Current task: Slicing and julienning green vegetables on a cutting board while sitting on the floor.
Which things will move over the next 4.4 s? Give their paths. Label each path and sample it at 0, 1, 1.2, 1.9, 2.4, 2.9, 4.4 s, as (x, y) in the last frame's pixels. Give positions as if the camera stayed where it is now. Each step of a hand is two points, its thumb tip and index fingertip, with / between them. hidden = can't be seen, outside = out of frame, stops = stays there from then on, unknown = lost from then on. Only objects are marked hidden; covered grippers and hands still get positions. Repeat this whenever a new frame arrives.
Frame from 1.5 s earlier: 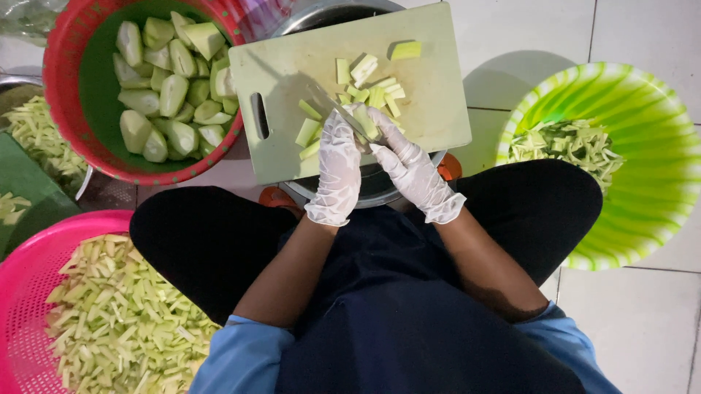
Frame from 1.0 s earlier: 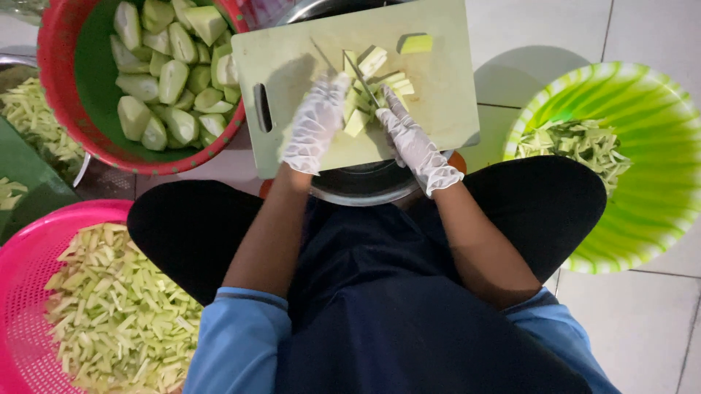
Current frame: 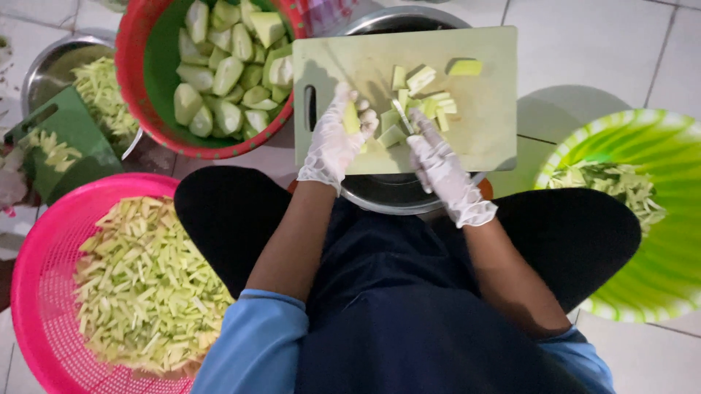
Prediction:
kitchen knife: (413, 134) (390, 148) (395, 149) (385, 129) (401, 129) (423, 116) (381, 150)
chayote slice: (352, 118) (379, 121) (381, 124) (392, 129) (390, 121) hidden hidden
left hand: (345, 83)/(354, 94) (350, 95)/(376, 95) (355, 98)/(379, 101) (368, 101)/(391, 103) (379, 83)/(387, 93) (354, 123)/(347, 113) (376, 135)/(377, 125)
right hand: (411, 141)/(414, 113) (397, 162)/(390, 132) (397, 157)/(393, 127) (394, 147)/(394, 114) (399, 129)/(401, 101) (427, 122)/(433, 104) (385, 166)/(385, 134)

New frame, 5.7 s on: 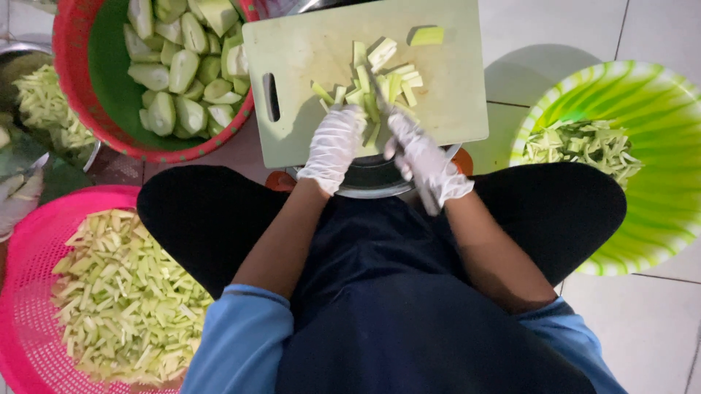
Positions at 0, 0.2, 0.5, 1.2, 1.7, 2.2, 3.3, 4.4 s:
kitchen knife: (394, 126) (383, 139) (357, 141) (381, 121) (389, 105) (391, 112) (390, 129) (369, 113)
left hand: (352, 113)/(347, 103) (330, 107)/(327, 99) (333, 110)/(332, 103) (335, 112)/(334, 100) (363, 115)/(350, 82) (354, 99)/(356, 87) (363, 108)/(358, 98) (346, 103)/(346, 101)
right hand: (394, 115)/(390, 107) (378, 127)/(375, 116) (353, 148)/(352, 118) (378, 115)/(377, 91) (393, 108)/(399, 86) (394, 117)/(397, 90) (392, 130)/(382, 101) (371, 122)/(370, 93)

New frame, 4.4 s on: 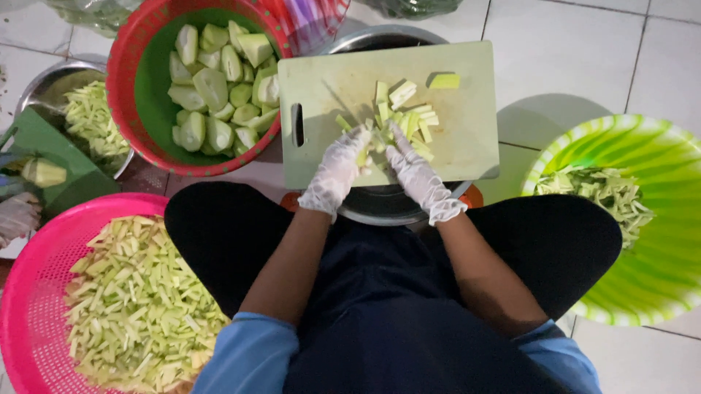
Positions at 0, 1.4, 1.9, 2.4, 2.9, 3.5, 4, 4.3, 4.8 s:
kitchen knife: (386, 142) (400, 148) (493, 140) (462, 137) (445, 108) (440, 109) (444, 133) (461, 137) (454, 134)
pale green cutting board: (389, 116) (389, 116) (389, 116) (391, 116) (384, 102) stops
small chayote slab: (444, 81) (444, 81) (437, 86) (375, 84) (375, 84) (360, 95) (355, 99) (356, 113) (359, 120)
left hand: (364, 132)/(365, 130) (360, 142)/(333, 117) (431, 93)/(433, 61) (369, 99)/(345, 73) (374, 149)/(337, 95) (350, 110)/(348, 87) (353, 80)/(358, 76) (356, 86)/(348, 62) (355, 95)/(349, 76)
right hand: (387, 150)/(388, 124) (400, 143)/(401, 131) (505, 135)/(485, 130) (456, 144)/(466, 126) (446, 116)/(454, 103) (444, 125)/(445, 111) (450, 143)/(448, 133) (459, 143)/(457, 129) (458, 144)/(455, 130)

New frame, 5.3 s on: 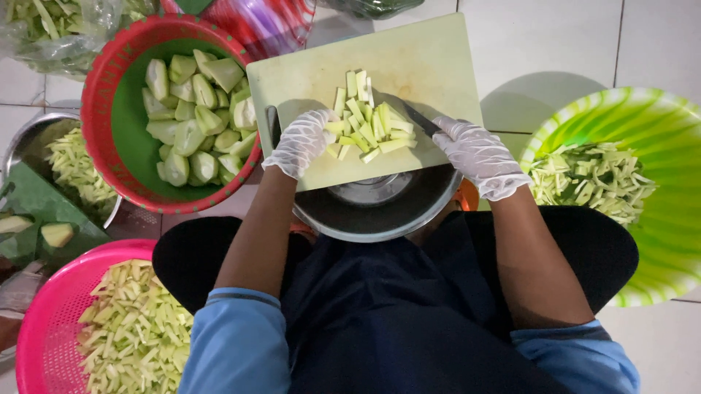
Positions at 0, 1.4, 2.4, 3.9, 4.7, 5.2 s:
kitchen knife: (433, 129) (373, 138) (388, 107) (359, 148) (389, 111) (357, 144)
small chayote slab: (332, 128) (340, 116) hidden hidden hidden hidden
left hand: (337, 125)/(336, 109) (347, 110)/(345, 99) (331, 129)/(324, 112) (352, 129)/(353, 113) (329, 116)/(321, 94) (337, 117)/(334, 101)
right hand: (436, 138)/(433, 125) (372, 152)/(367, 120) (390, 114)/(392, 102) (360, 158)/(352, 127) (390, 119)/(391, 105) (356, 151)/(351, 122)

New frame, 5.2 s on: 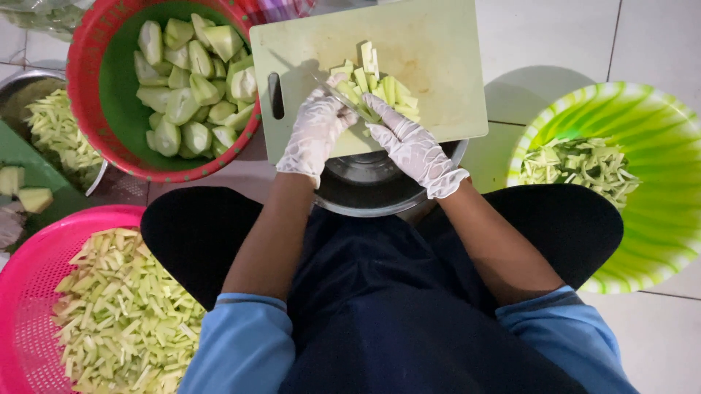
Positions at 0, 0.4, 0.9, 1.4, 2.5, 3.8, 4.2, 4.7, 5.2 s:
kitchen knife: (367, 120) (367, 113) (399, 87) (439, 118) (402, 54) (394, 120) (393, 115) (382, 128) (402, 79)
pile of chayote strips: (375, 90) (375, 90) (375, 90) (375, 90) (358, 95) stops
left hand: (345, 92)/(341, 76) (364, 108)/(369, 99) (344, 108)/(317, 79) (339, 108)/(307, 72) (331, 115)/(319, 90) (373, 81)/(372, 74) (383, 106)/(386, 95) (379, 134)/(379, 127) (333, 130)/(301, 102)
right hand: (366, 127)/(361, 97) (367, 123)/(359, 93) (403, 89)/(396, 79) (436, 126)/(435, 110) (408, 66)/(403, 49) (392, 131)/(387, 100) (394, 124)/(393, 95) (381, 136)/(381, 117) (404, 92)/(400, 78)

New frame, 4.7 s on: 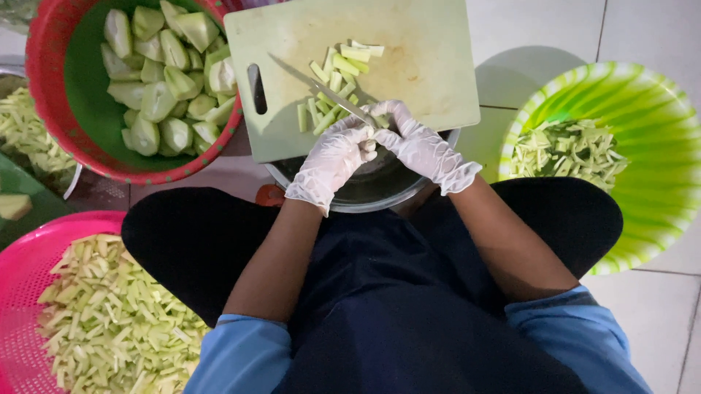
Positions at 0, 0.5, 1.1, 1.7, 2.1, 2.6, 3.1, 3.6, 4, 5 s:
kitchen knife: (372, 123) (392, 71) (394, 88) (431, 142) (448, 117) (424, 93) (437, 95) (451, 93) (422, 123) (384, 144)
pile of chayote strips: (337, 85) (337, 85) (352, 121) (357, 168) stops
peeled chayote wedge: (197, 30) (197, 30) (197, 30) (197, 30) (197, 30) (197, 30) (228, 48) (206, 50) (337, 82) (332, 107)
left hand: (369, 128)/(370, 121) (322, 125)/(287, 96) (356, 167)/(311, 109) (354, 155)/(338, 116) (385, 162)/(374, 123) (384, 213)/(398, 199) (229, 61)/(223, 42) (213, 61)/(201, 53) (330, 104)/(331, 90) (350, 128)/(337, 99)
right hand: (372, 131)/(371, 111) (394, 84)/(390, 69) (387, 86)/(373, 81) (413, 152)/(410, 143) (445, 109)/(444, 99) (420, 79)/(412, 78) (436, 98)/(425, 87) (446, 98)/(432, 76) (413, 119)/(418, 102) (396, 167)/(389, 128)

